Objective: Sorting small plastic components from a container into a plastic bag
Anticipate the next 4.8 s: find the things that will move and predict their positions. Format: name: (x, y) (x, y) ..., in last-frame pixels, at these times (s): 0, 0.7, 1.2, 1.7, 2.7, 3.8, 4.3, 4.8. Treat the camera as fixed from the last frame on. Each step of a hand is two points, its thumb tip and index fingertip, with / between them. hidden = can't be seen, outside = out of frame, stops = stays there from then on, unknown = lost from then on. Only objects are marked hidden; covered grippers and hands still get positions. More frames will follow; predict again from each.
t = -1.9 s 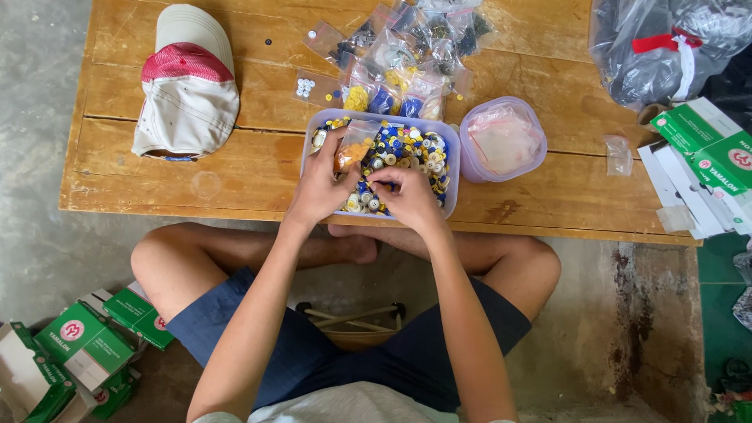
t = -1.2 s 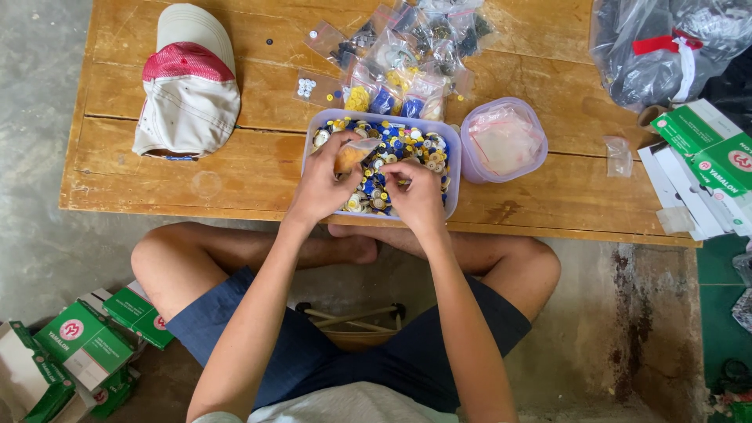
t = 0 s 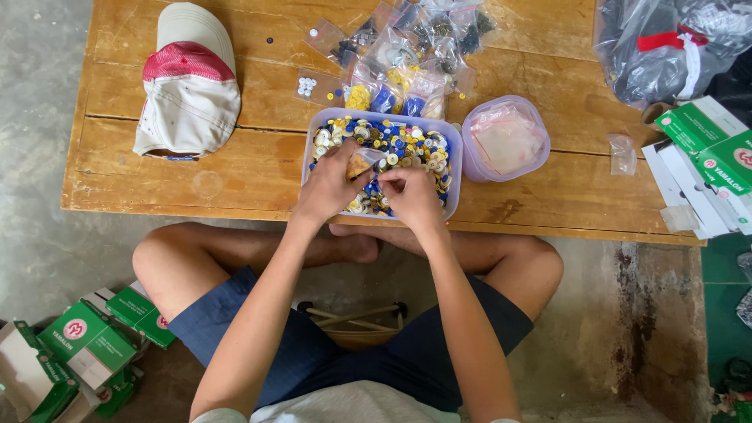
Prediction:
small clear bag of orange buttons: (362, 163) (372, 173) (351, 149) (356, 150) (361, 155) (366, 166) (363, 162) (360, 156)
left hand: (370, 175)/(363, 156) (383, 182)/(381, 169) (366, 156)/(350, 142) (365, 164)/(350, 138) (368, 166)/(357, 157) (375, 181)/(369, 175) (371, 168)/(359, 170) (368, 163)/(358, 164)
right hand: (382, 183)/(378, 176) (384, 169)/(382, 167) (385, 188)/(378, 198) (380, 189)/(378, 183) (364, 193)/(359, 185) (384, 176)/(377, 169) (387, 167)/(380, 166) (388, 161)/(384, 153)

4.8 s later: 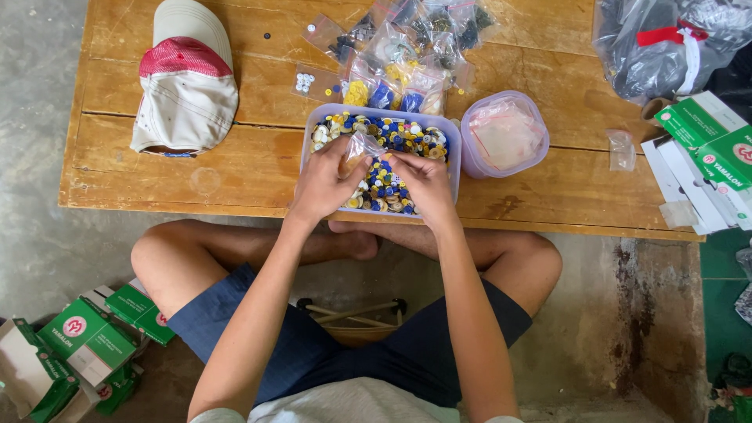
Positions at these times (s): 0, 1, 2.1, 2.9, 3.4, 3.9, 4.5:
small clear bag of orange buttons: (358, 152) (366, 153) (348, 145) stops
left hand: (367, 158)/(356, 160) (372, 162)/(371, 153) (359, 153)/(346, 125) (348, 144)/(353, 127) (352, 146)/(355, 131) stops
right hand: (387, 157)/(383, 149) (402, 157)/(395, 143) (389, 189)/(379, 183) (400, 169)/(388, 153) (386, 195)/(382, 178) (382, 197)/(379, 182) (374, 192)/(376, 179)

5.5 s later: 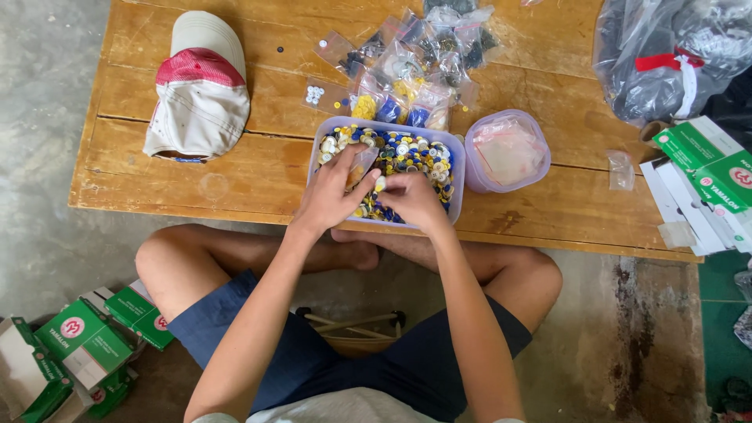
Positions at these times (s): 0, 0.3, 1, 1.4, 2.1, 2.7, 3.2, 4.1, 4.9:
small clear bag of orange buttons: (362, 163) (363, 179) (362, 175) (358, 168) (357, 165) (365, 177) (365, 176) (353, 161) (361, 176)
white and yellow button: (380, 184) (387, 173) (387, 170) (401, 160) hidden hidden hidden hidden hidden
left hand: (375, 178)/(368, 152) (367, 192)/(376, 172) (365, 182)/(375, 161) (361, 173)/(368, 155) (363, 170)/(365, 155) (379, 180)/(379, 163) (378, 184)/(378, 160) (363, 164)/(359, 151) (378, 183)/(370, 155)
right hand: (372, 196)/(374, 188) (377, 186)/(373, 180) (388, 186)/(382, 182) (396, 174)/(391, 164) (372, 199)/(371, 189) (400, 170)/(400, 161) (396, 165)/(388, 164) (375, 204)/(370, 193) (376, 189)/(375, 181)

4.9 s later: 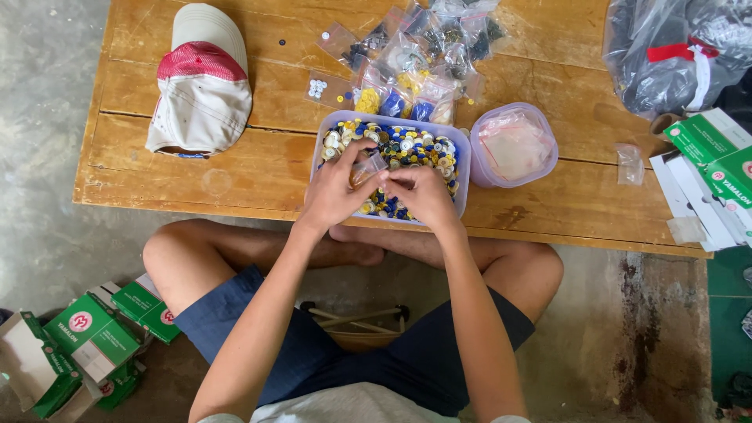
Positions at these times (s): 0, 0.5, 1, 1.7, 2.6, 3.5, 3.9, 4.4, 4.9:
left hand: (383, 178)/(376, 148) (367, 178)/(370, 147) (370, 171)/(371, 148) (369, 160)/(374, 151) (371, 161)/(375, 151) (374, 178)/(377, 156) (371, 178)/(376, 156) (382, 175)/(384, 156) (385, 189)/(386, 162)
right hand: (381, 183)/(381, 175) (396, 171)/(386, 155) (379, 200)/(373, 187) (382, 189)/(378, 183) (380, 203)/(377, 191) (390, 192)/(384, 183) (377, 195)/(376, 187) (402, 166)/(398, 158) (405, 170)/(383, 153)

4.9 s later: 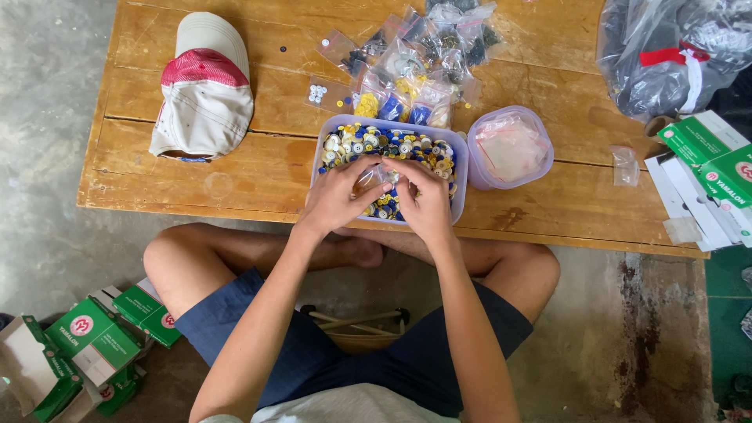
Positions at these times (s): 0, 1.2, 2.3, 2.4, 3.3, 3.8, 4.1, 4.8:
small clear bag of orange buttons: (372, 180) (367, 150) (345, 145) (344, 146) (351, 145) stops
left hand: (384, 191)/(385, 165) (366, 170)/(364, 154) (340, 154)/(343, 144) (340, 153)/(343, 144) (345, 156)/(346, 144) stops
right hand: (404, 173)/(382, 156) (419, 164)/(438, 146) (358, 213)/(379, 137) (354, 211)/(371, 133) (398, 178)/(409, 149) (396, 187)/(415, 212) (385, 197)/(384, 197) (405, 167)/(398, 161)

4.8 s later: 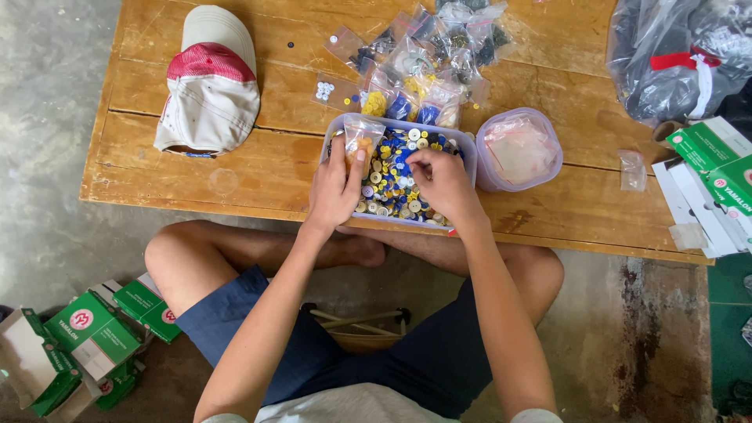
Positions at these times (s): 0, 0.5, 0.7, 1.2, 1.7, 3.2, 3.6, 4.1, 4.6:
small clear bag of orange buttons: (361, 142) (362, 141) (362, 145) (364, 149) (358, 145) (377, 162) (369, 155) (366, 155) (381, 161)
left hand: (358, 154)/(356, 144) (359, 153)/(358, 143) (363, 153)/(357, 143) (377, 164)/(356, 135) (360, 157)/(353, 143) (374, 179)/(373, 158) (365, 169)/(365, 154) (385, 168)/(361, 155) (390, 174)/(384, 148)
right hand: (413, 166)/(406, 161) (388, 189)/(387, 166) (393, 181)/(392, 162) (405, 178)/(416, 151) (404, 176)/(405, 164) (409, 168)/(415, 151) (402, 178)/(393, 169) (390, 180)/(388, 173) (407, 166)/(405, 162)

